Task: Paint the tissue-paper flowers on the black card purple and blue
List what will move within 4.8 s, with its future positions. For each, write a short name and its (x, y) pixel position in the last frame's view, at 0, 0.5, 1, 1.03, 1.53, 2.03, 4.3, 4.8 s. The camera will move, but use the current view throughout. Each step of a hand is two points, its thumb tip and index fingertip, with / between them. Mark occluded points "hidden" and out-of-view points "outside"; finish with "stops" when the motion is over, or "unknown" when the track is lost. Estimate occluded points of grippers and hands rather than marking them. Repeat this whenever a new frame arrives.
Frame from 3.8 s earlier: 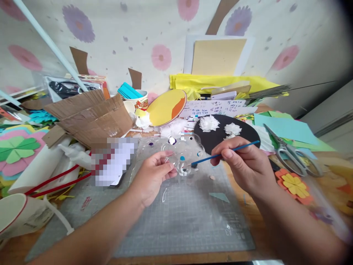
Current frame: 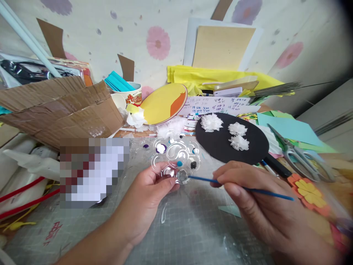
blue paintbrush: (238, 186) (245, 186) (242, 181) (242, 181) (241, 180) (246, 197) hidden (241, 189)
right hand: (227, 185)/(217, 187) (230, 183)/(220, 187) (231, 180)/(222, 182) (231, 179)/(222, 182) (230, 179)/(222, 183) (234, 194)/(222, 197) unknown

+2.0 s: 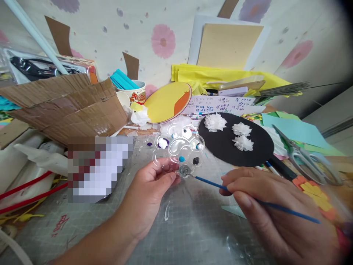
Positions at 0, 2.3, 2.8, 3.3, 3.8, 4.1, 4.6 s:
blue paintbrush: (253, 197) hidden (248, 189) (245, 189) (243, 190) (245, 189) (247, 189)

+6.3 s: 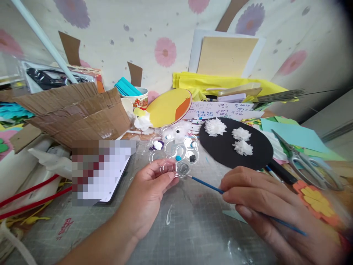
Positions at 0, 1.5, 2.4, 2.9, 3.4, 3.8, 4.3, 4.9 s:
blue paintbrush: (245, 203) (248, 169) (254, 173) (253, 171) (247, 163) (272, 150) (261, 161) (259, 165)
clear plastic paint palette: (174, 152) (172, 150) (173, 150) (171, 150) (172, 151) (175, 153) (179, 164) (179, 165)
left hand: (179, 169)/(175, 163) (177, 168)/(173, 160) (178, 168)/(175, 163) (176, 166)/(174, 164) (175, 164)/(174, 165) stops
right hand: (241, 205)/(227, 206) (249, 167)/(240, 163) (249, 174)/(238, 174) (248, 171)/(239, 170) (249, 161)/(243, 162) (280, 148)/(272, 147) (253, 161)/(248, 160) (244, 166)/(238, 169)

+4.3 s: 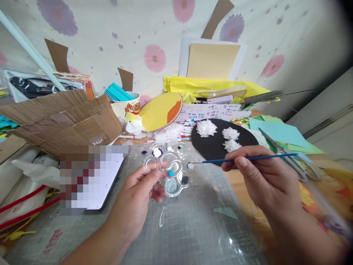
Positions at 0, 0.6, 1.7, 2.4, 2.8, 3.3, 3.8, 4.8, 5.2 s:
blue paintbrush: (243, 159) (241, 163) (235, 170) (234, 169) stops
right hand: (236, 160)/(232, 159) (228, 165)/(223, 168) (225, 169)/(220, 170) (224, 169)/(219, 170) (223, 168)/(218, 171) (222, 170)/(217, 174) (222, 168)/(217, 171) stops

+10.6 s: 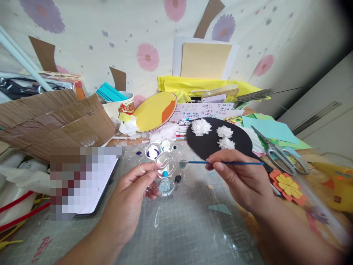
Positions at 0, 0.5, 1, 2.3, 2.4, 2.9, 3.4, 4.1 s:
blue paintbrush: (223, 163) (223, 162) (224, 162) (230, 154) (229, 153) (233, 150) (233, 149) (247, 137)
left hand: (157, 168)/(162, 165) (157, 168)/(162, 166) (157, 168)/(161, 166) (154, 166)/(158, 163) (153, 166)/(157, 161) (152, 166)/(156, 161) stops
right hand: (214, 164)/(210, 167) (214, 164)/(209, 166) (214, 164)/(210, 167) (223, 156)/(221, 156) (227, 151)/(226, 151) (229, 145)/(231, 150) (229, 144)/(231, 148) (261, 133)/(257, 136)

